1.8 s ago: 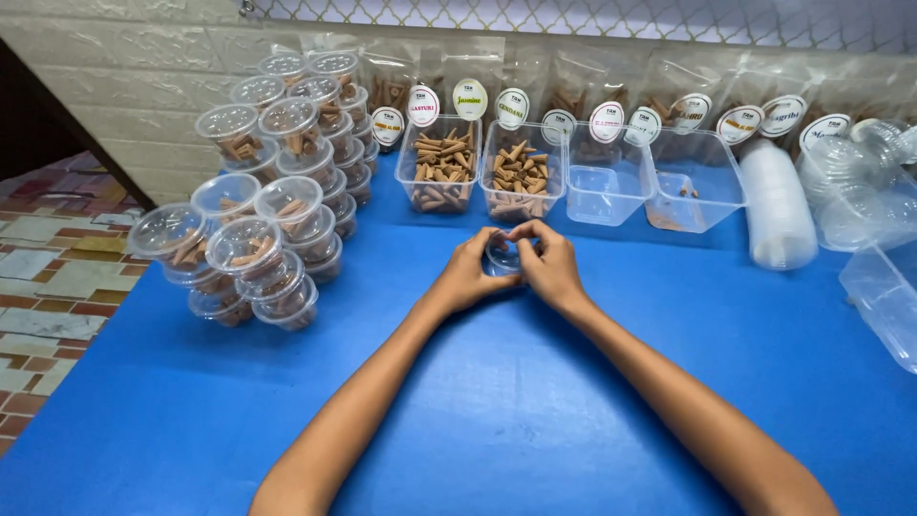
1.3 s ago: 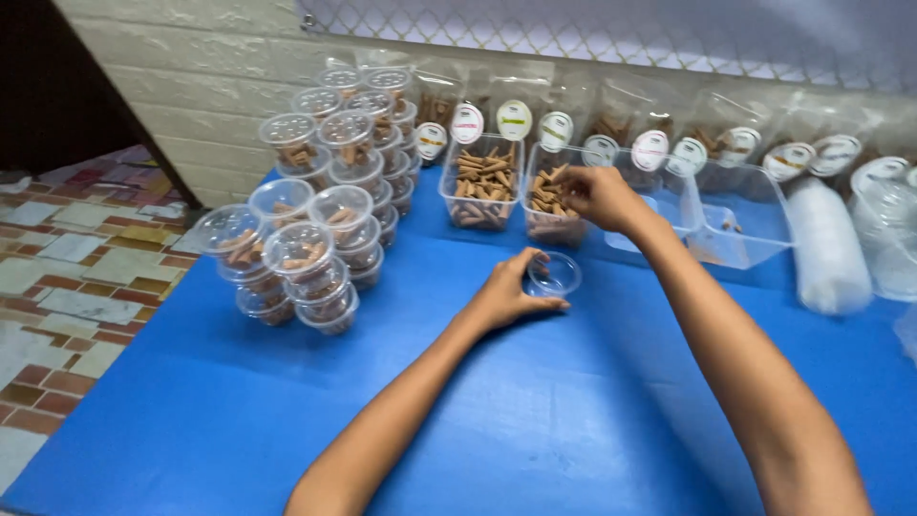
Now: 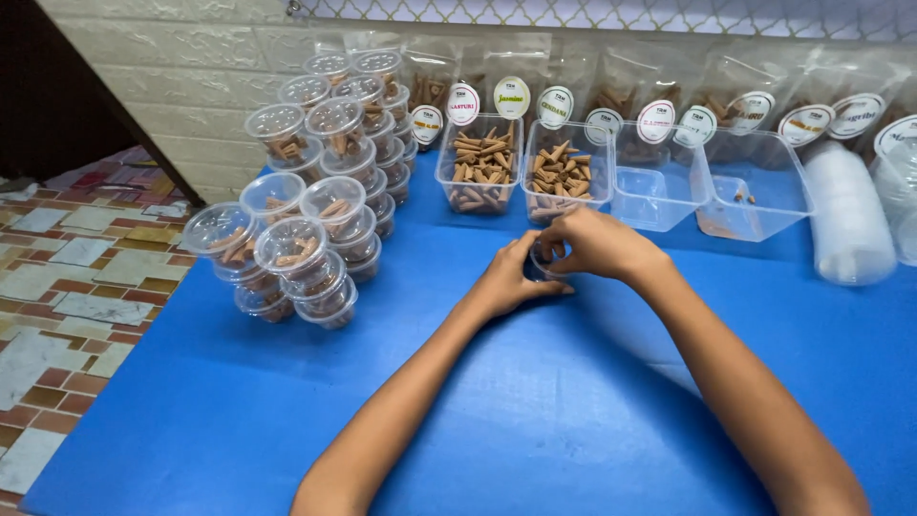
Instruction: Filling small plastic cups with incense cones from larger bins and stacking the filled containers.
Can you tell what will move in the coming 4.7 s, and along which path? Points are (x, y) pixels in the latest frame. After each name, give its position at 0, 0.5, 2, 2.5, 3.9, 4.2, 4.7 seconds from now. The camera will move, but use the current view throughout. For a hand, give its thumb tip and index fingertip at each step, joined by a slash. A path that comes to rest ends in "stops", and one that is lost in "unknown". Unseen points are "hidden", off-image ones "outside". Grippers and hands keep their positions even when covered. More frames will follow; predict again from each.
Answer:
brown incense cone: hidden hidden hidden (560, 192) (554, 265) hidden hidden
right hand: (553, 272)/(553, 259) (559, 265)/(556, 257) (549, 201)/(542, 193) (559, 208)/(557, 194) (562, 232)/(563, 227) (569, 183)/(567, 182) (530, 191)/(532, 183)

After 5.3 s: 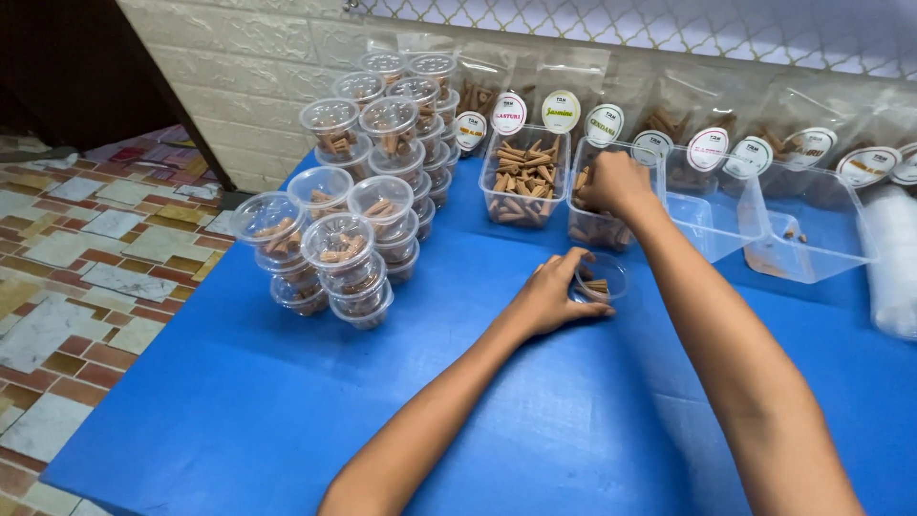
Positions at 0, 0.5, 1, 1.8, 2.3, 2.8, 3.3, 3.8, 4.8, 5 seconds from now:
brown incense cone: hidden hidden (589, 189) (599, 276) (593, 286) hidden hidden hidden hidden hidden
brown incense cone: hidden hidden hidden hidden hidden hidden hidden (605, 171) (598, 285) (605, 286)
right hand: (583, 195)/(588, 192) (576, 209)/(584, 200) (588, 207)/(591, 194) (610, 281)/(605, 275) (595, 298)/(587, 296) (607, 261)/(597, 253) (623, 185)/(613, 185) (610, 178)/(610, 172) (610, 292)/(608, 286) (614, 296)/(598, 274)

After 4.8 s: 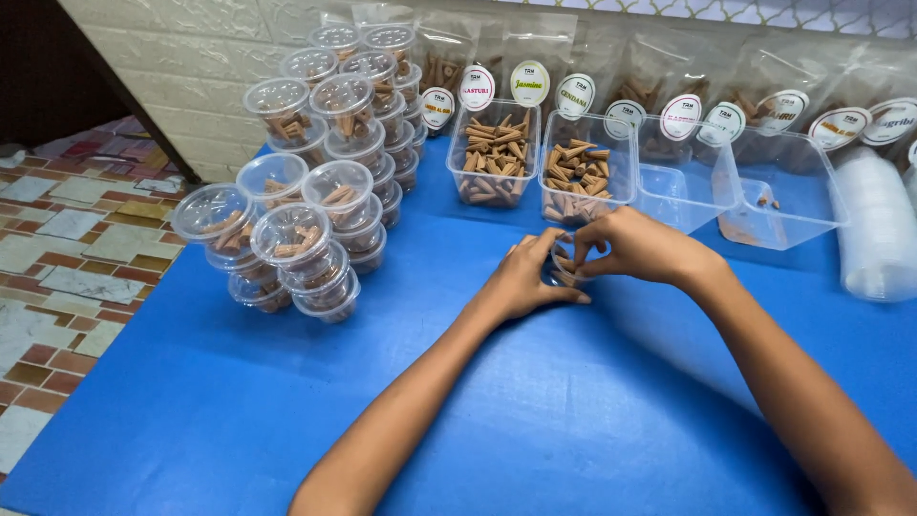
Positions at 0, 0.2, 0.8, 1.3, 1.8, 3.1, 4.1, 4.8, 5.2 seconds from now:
brown incense cone: hidden hidden hidden hidden hidden (583, 240) (578, 258) stops
left hand: (585, 304)/(573, 244) (584, 303)/(569, 254) stops
right hand: (582, 272)/(579, 266) (585, 276)/(569, 254) (576, 275)/(575, 270) (582, 267)/(567, 262) (598, 207)/(595, 193) (601, 241)/(592, 243) (590, 261)/(594, 255) (590, 257)/(588, 253) (587, 256)/(588, 248)

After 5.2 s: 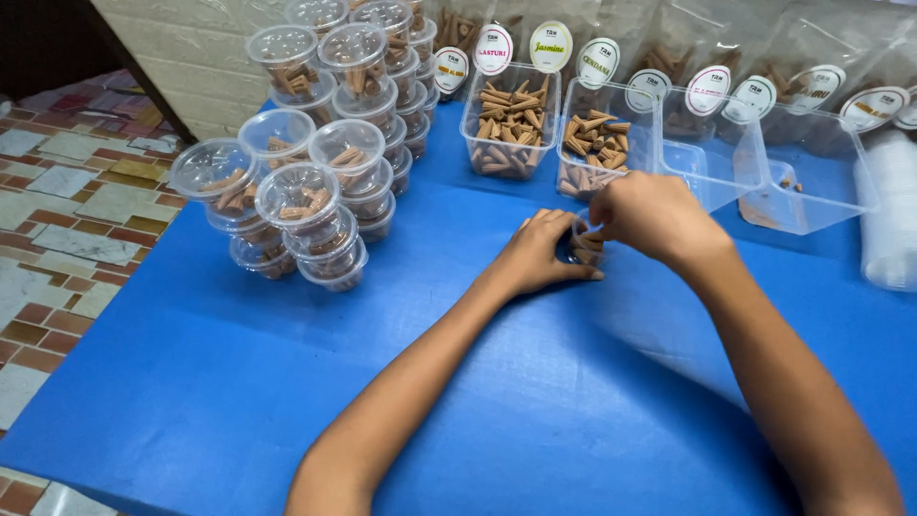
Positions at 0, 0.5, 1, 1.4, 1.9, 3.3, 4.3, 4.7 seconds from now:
small clear plastic cup: (586, 245) (593, 239) (592, 239) (590, 238) (592, 237) (587, 240) (841, 302) (860, 300)
brown incense cone: hidden hidden hidden hidden (569, 139) (588, 240) (869, 299) (860, 295)
left hand: (596, 279)/(584, 235) (594, 278)/(582, 234) (591, 280)/(580, 234) (592, 278)/(578, 233) (592, 277)/(579, 231) (597, 278)/(585, 233) (842, 345)/(821, 291) (866, 342)/(826, 291)
right hand: (602, 233)/(602, 225) (610, 133)/(603, 122) (593, 135)/(599, 130) (582, 148)/(577, 140) (560, 148)/(564, 139) (591, 252)/(588, 251) (897, 313)/(886, 301) outside

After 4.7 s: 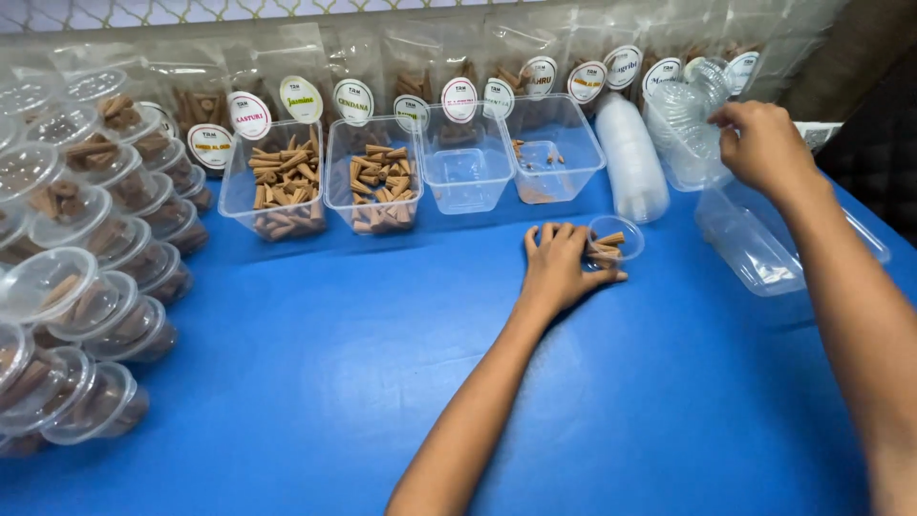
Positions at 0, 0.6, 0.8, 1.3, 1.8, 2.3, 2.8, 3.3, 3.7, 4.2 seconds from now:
small clear plastic cup: (612, 244) (610, 242) (610, 242) (612, 245) (456, 289) (430, 311) (424, 332) stops
round clear plastic lid: hidden hidden (703, 149) (705, 83) (480, 208) (466, 253) (441, 258) (442, 273) (439, 278) (441, 298)
brown incense cone: (610, 239) (609, 237) (609, 237) (614, 241) (463, 281) (436, 305) hidden hidden hidden hidden
left hand: (625, 277)/(591, 244) (626, 276)/(591, 243) (625, 275)/(591, 243) (628, 279)/(602, 245) (471, 328)/(455, 281) (437, 340)/(405, 248) (448, 279)/(440, 269) (442, 289)/(440, 291) (434, 293)/(431, 291) (438, 307)/(438, 315)
right hand: (735, 134)/(711, 122) (701, 152)/(697, 147) (708, 155)/(699, 151) (724, 62)/(722, 66) (507, 183)/(486, 181) (498, 237)/(490, 228) (476, 276)/(464, 271) (463, 286)/(451, 303) (471, 277)/(455, 292) (464, 278)/(457, 297)

